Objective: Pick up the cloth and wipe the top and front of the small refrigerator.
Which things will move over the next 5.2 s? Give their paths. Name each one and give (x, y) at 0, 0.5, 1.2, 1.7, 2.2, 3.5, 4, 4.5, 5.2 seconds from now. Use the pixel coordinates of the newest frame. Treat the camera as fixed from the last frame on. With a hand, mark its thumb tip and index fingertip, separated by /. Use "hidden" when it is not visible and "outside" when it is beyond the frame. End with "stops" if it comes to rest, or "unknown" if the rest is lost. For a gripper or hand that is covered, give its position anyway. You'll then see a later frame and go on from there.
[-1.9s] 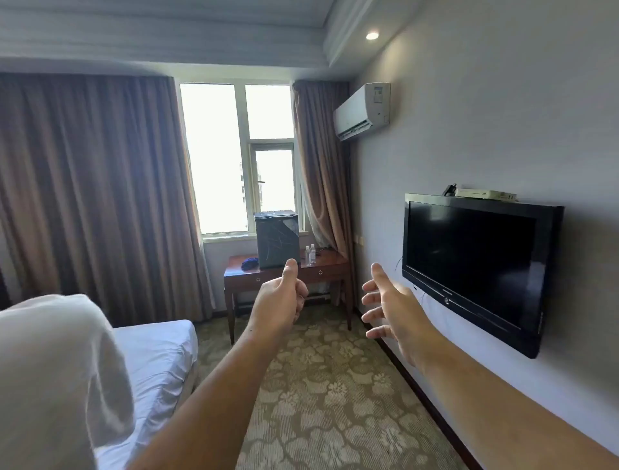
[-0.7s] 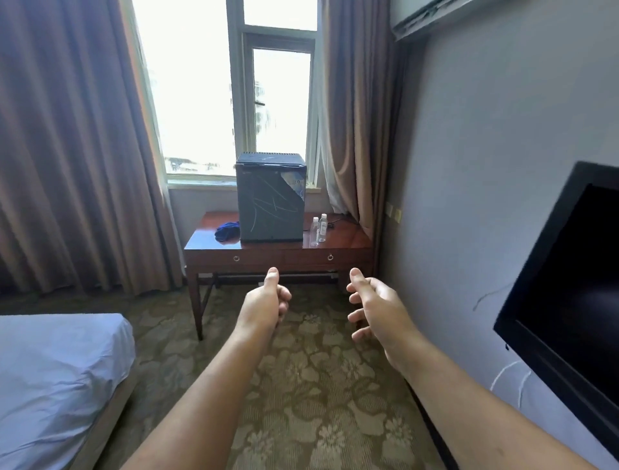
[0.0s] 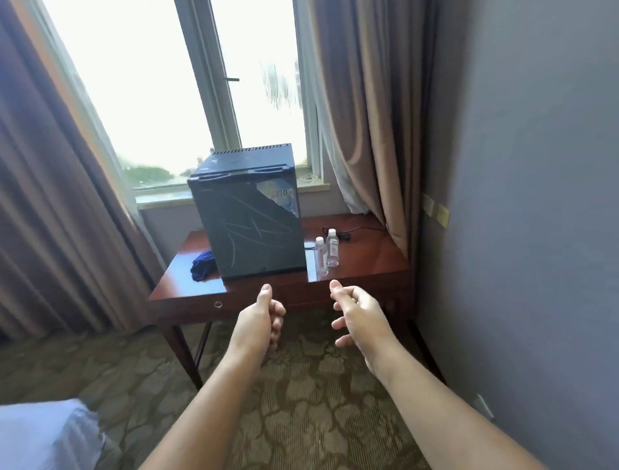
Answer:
dark blue cloth: (204, 266) (204, 266) (204, 266) (204, 266) (197, 255) (212, 156) (221, 149) (211, 159) (224, 148)
left hand: (270, 278)/(284, 306) (257, 219)/(268, 232) (184, 251)/(184, 251) (204, 257)/(206, 245) (190, 253)/(198, 248) (207, 165)/(213, 150) (212, 156)/(219, 143) (198, 172)/(202, 165) (221, 155)/(223, 145)
right hand: (336, 273)/(332, 290) (277, 217)/(278, 228) (180, 238)/(189, 242) (198, 252)/(213, 254) (187, 246)/(205, 244) (208, 162)/(216, 150) (224, 154)/(221, 143) (199, 166)/(202, 150) (224, 152)/(224, 142)

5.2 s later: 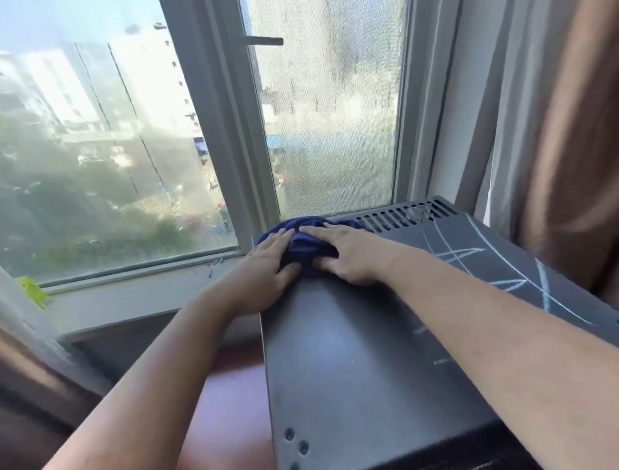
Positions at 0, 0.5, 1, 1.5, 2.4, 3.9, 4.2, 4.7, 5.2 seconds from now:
dark blue cloth: (308, 243) (493, 393) (572, 308) (436, 220) outside (460, 236) (535, 320) outside outside
left hand: (299, 264)/(293, 225) (445, 450)/(477, 369) (575, 343)/(541, 282) (431, 235)/(433, 208) outside (428, 256)/(442, 236) (485, 360)/(502, 318) outside outside
right hand: (315, 261)/(301, 224) (533, 399)/(482, 360) (600, 347)/(545, 292) (443, 230)/(441, 211) outside (481, 261)/(468, 238) (568, 362)/(537, 324) outside outside

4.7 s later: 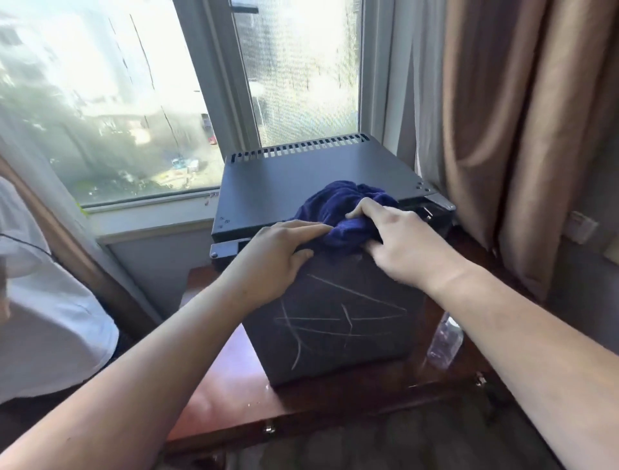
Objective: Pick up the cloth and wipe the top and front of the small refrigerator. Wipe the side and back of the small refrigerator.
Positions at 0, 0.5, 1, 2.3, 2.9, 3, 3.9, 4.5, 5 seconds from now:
dark blue cloth: (341, 213) (272, 266) (267, 314) (402, 331) (243, 305) (236, 291) (318, 380) (386, 322) (272, 362)
left hand: (307, 249)/(330, 223) (235, 305)/(228, 281) (243, 310)/(258, 307) (386, 330)/(378, 325) (221, 298)/(221, 299) (213, 287)/(211, 287) (313, 379)/(304, 374) (365, 326)/(359, 322) (258, 355)/(252, 353)
right hand: (365, 241)/(351, 221) (292, 312)/(281, 287) (273, 335)/(292, 316) (407, 340)/(413, 319) (251, 320)/(267, 294) (243, 310)/(259, 285) (337, 389)/(340, 373) (393, 331)/(396, 316) (282, 377)/(291, 359)

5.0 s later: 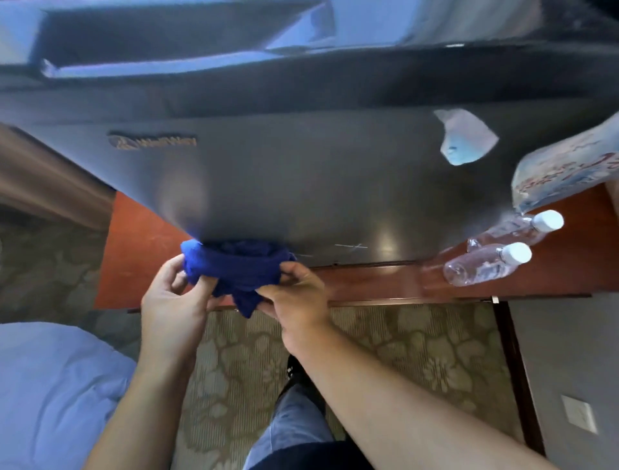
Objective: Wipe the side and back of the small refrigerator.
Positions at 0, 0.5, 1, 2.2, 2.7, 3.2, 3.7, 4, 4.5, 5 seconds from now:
dark blue cloth: (238, 269) (396, 265) (458, 265) (334, 276) (435, 267) (465, 260) (476, 250) (497, 249) outside outside
left hand: (215, 262)/(207, 255) (383, 269)/(388, 263) (432, 269)/(444, 257) (332, 277)/(310, 268) (434, 268)/(409, 258) (468, 257)/(442, 249) (470, 245)/(443, 229) (489, 238)/(460, 224) (618, 267)/(598, 242) outside
right hand: (252, 288)/(267, 267) (412, 276)/(422, 260) (477, 282)/(465, 256) (407, 326)/(395, 322) (570, 327)/(575, 312) (566, 293)/(547, 248) (609, 229)/(579, 190) outside/(584, 177) outside outside

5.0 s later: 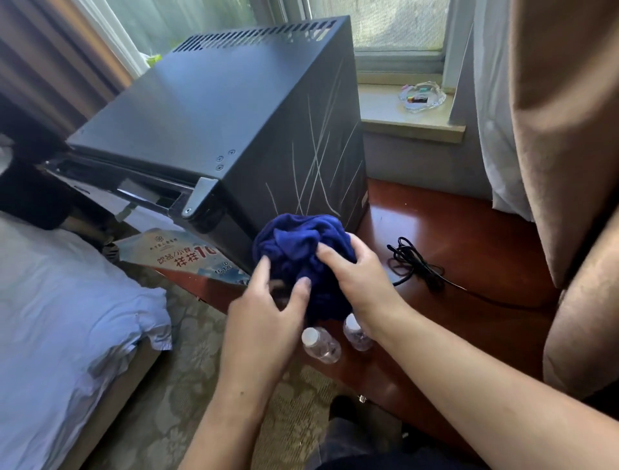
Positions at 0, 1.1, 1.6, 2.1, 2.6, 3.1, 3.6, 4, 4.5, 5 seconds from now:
dark blue cloth: (303, 260) (324, 187) (292, 172) (276, 180) (346, 109) (289, 176) (321, 96) (356, 72) (335, 207) (297, 217)
left hand: (306, 276)/(276, 249) (306, 179)/(343, 154) (303, 155)/(334, 152) (281, 63)/(315, 64) (279, 66)/(310, 41) (280, 67)/(306, 49) (294, 44)/(314, 50) (298, 57)/(308, 43) (294, 63)/(308, 47) (296, 67)/(308, 49)
right hand: (314, 249)/(314, 239) (305, 189)/(351, 129) (271, 187)/(310, 138) (260, 189)/(293, 139) (339, 76)/(351, 81) (271, 175)/(292, 146) (312, 73)/(336, 61) (352, 28)/(359, 41) (337, 175)/(340, 182) (283, 223)/(303, 195)

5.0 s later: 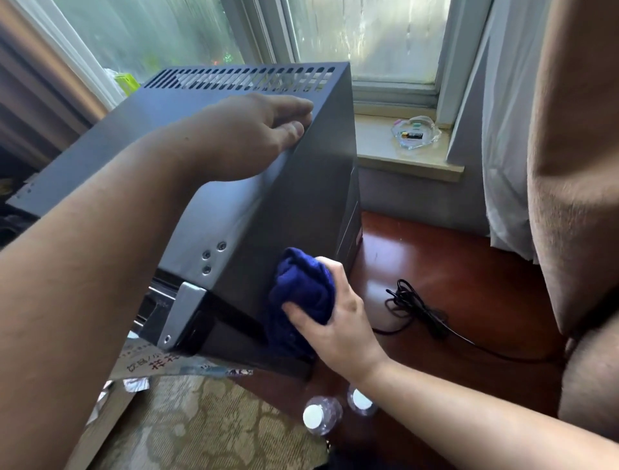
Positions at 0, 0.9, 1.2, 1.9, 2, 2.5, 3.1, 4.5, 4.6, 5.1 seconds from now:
dark blue cloth: (300, 298) (334, 268) (295, 330) (326, 297) (337, 265) (355, 287) (336, 322) (373, 193) (371, 198) (365, 240)
left hand: (297, 129)/(309, 104) (286, 128)/(301, 103) (289, 131)/(302, 104) (314, 153)/(315, 93) (330, 144)/(327, 84) (345, 301)/(352, 299) (336, 316)/(343, 317) (368, 201)/(381, 193) (371, 206)/(384, 198) (366, 238)/(374, 231)
right hand: (283, 308)/(305, 269) (325, 252)/(345, 246) (282, 317)/(310, 297) (313, 278)/(325, 266) (327, 249)/(339, 238) (347, 282)/(354, 270) (350, 340)/(337, 320) (377, 200)/(383, 171) (379, 206)/(382, 180) (364, 237)/(368, 220)

